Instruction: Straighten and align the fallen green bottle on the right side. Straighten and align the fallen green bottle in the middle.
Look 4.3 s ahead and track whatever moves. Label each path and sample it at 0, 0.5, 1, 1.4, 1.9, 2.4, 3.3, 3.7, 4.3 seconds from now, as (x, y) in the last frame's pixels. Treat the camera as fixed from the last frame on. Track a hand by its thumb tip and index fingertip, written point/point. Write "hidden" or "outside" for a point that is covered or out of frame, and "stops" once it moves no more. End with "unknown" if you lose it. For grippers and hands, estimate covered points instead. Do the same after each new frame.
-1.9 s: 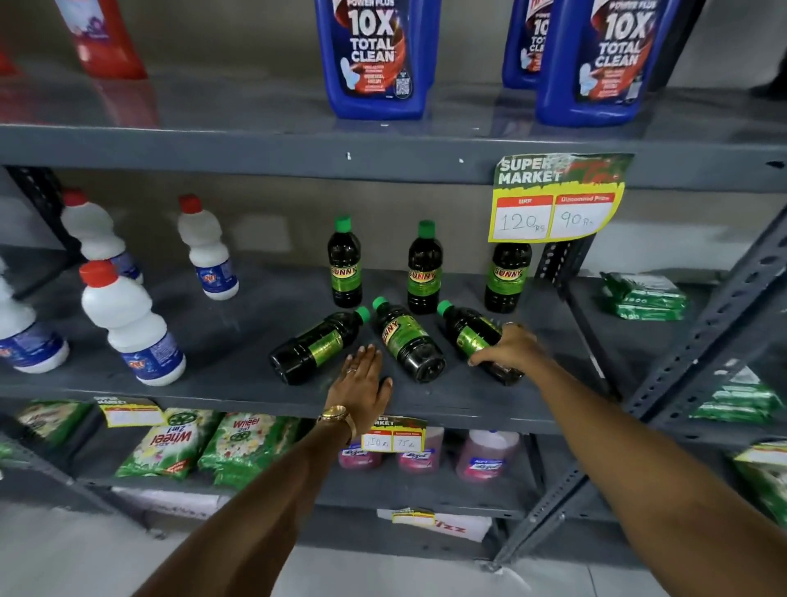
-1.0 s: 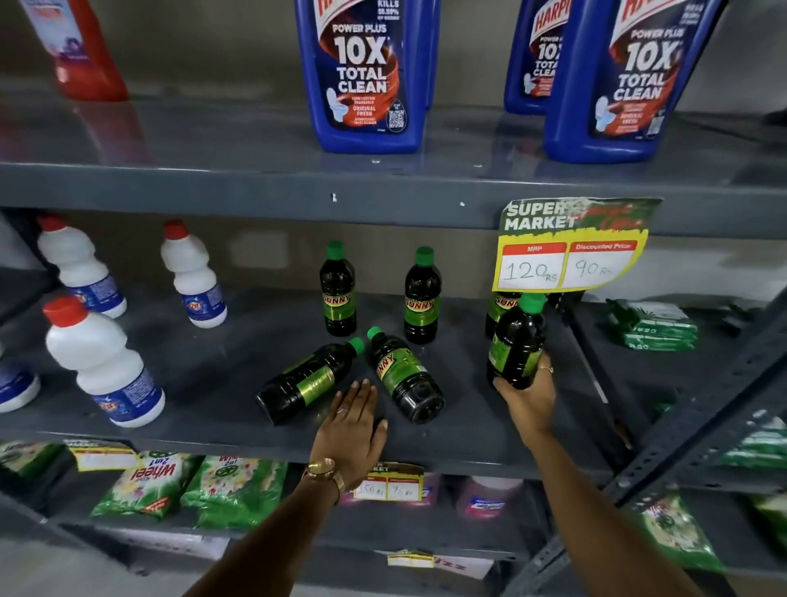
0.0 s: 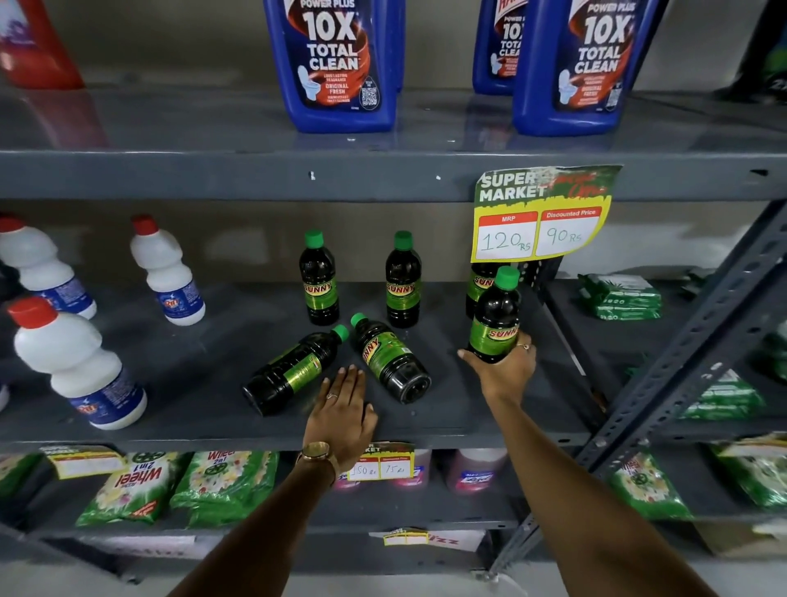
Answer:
dark Sunny bottle with green cap: (496, 320) (500, 331) (512, 380) stops
dark Sunny bottle with green cap: (390, 358) (390, 358) (390, 358) (390, 358) (381, 354) (395, 325) (403, 323) stops
left hand: (368, 405)/(358, 368) (370, 406)/(360, 369) (369, 405)/(360, 369) (369, 404)/(357, 371) (247, 347)/(255, 324) (247, 377)/(252, 344) (256, 375)/(256, 346) stops
right hand: (460, 352)/(507, 335) (469, 372)/(500, 350) (473, 420)/(510, 393) (478, 431)/(554, 401) (362, 360)/(405, 340) (366, 330)/(409, 315) (377, 353)/(413, 333) (379, 355)/(418, 329) (369, 351)/(416, 331)

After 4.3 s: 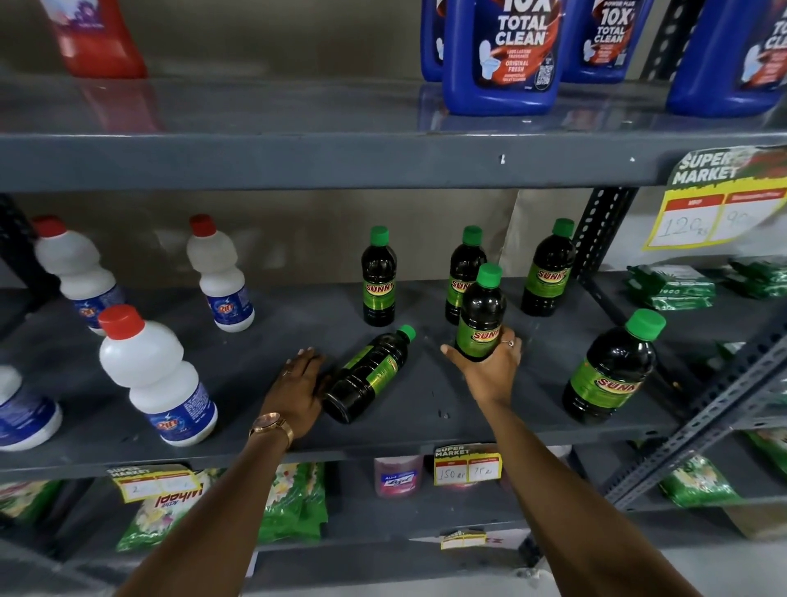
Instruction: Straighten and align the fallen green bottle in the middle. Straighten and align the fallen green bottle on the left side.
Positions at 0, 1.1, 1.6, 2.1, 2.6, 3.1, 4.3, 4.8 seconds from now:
dark Sunny bottle with green cap: (480, 316) (502, 375) stops
dark Sunny bottle with green cap: (368, 374) (368, 374) (368, 374) (377, 356) (386, 318) (389, 327) (394, 381) (387, 383)
left hand: (326, 380)/(321, 352) (324, 384)/(323, 353) (307, 376)/(317, 357) (308, 376)/(306, 349) (309, 376)/(307, 349) (310, 376)/(307, 349) (315, 381)/(312, 354) (416, 441)/(374, 394)
right hand: (443, 351)/(487, 329) (468, 411)/(500, 384) (350, 408)/(363, 435) (366, 346)/(376, 363) (362, 355)/(390, 322) (369, 367)/(398, 337) (379, 438)/(396, 403) (478, 441)/(517, 383)

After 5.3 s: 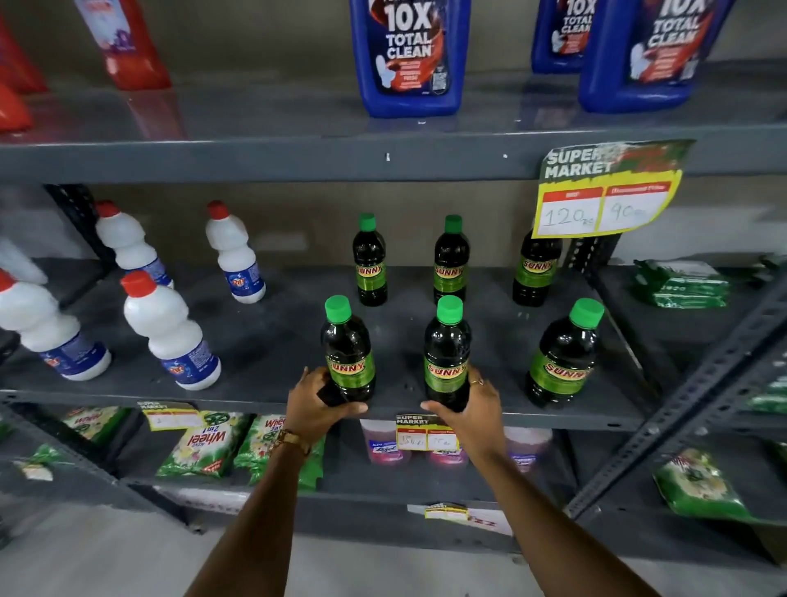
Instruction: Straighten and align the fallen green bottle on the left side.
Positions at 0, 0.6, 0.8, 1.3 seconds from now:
left hand: (369, 407)/(347, 378) (420, 442)/(378, 392) (468, 410)/(428, 364) (475, 407)/(439, 376)
right hand: (419, 404)/(451, 370) (512, 421)/(560, 396) (524, 395)/(578, 366) (525, 404)/(558, 387)

